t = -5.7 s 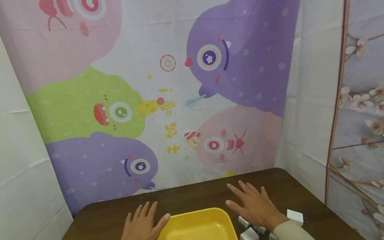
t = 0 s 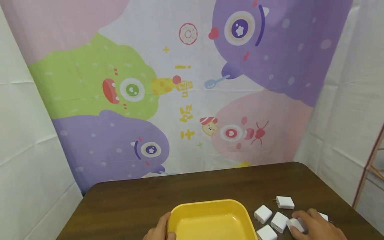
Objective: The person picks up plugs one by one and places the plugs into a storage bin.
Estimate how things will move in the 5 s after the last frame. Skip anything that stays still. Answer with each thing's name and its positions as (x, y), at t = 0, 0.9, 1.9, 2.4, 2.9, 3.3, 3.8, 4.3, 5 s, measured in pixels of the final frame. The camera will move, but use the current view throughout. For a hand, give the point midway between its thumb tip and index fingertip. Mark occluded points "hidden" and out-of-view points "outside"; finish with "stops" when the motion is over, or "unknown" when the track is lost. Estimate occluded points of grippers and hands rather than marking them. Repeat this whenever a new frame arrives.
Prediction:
white charger plug: (296, 225) (288, 215) (271, 206) (259, 204) (250, 208) (241, 211) (233, 213) (226, 216) (217, 222)
right hand: (282, 217) (278, 210) (262, 205) (252, 203) (243, 206) (234, 208) (227, 210) (221, 213) (211, 218)

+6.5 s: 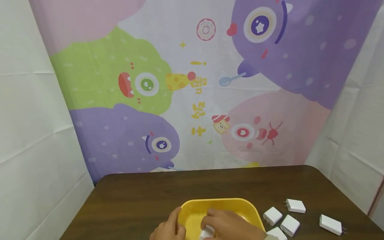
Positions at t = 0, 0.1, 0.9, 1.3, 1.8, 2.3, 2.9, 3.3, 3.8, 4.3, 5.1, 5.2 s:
white charger plug: (207, 233) (206, 233) (199, 236) stops
right hand: (200, 230) (199, 231) (194, 233) (195, 229) (204, 224) (223, 218) (235, 214) (242, 209) (249, 211) (260, 215) (277, 221) (278, 221)

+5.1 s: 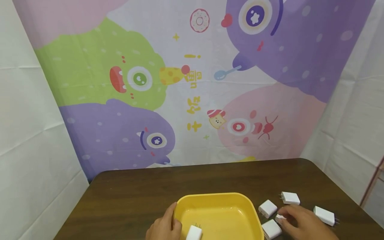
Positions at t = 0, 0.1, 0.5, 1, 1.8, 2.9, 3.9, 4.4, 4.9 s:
white charger plug: (280, 218) (280, 218) (280, 218) (284, 217) (282, 213) (278, 208) (281, 210) (284, 208) (282, 203)
right hand: (272, 214) (273, 215) (279, 222) (278, 224) (274, 217) (271, 206) (274, 207) (274, 203) (271, 198)

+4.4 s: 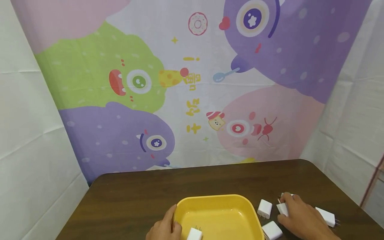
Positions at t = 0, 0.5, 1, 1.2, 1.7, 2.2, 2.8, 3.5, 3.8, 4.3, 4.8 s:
white charger plug: (283, 209) (280, 204) (276, 199) (274, 198) (265, 199) (249, 205) (234, 214) (224, 220) (221, 220) (217, 219) (215, 217)
right hand: (275, 205) (271, 200) (268, 196) (266, 194) (257, 195) (243, 201) (229, 209) (219, 215) (215, 216) (212, 215) (210, 211)

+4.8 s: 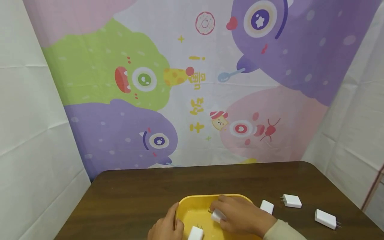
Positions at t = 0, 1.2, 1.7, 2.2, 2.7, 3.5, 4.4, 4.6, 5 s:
white charger plug: (218, 216) (212, 214) (207, 217) (205, 217) (204, 218) (206, 220) stops
right hand: (212, 210) (206, 209) (202, 214) (199, 214) (198, 215) (201, 210) (215, 203) (221, 202) (231, 201)

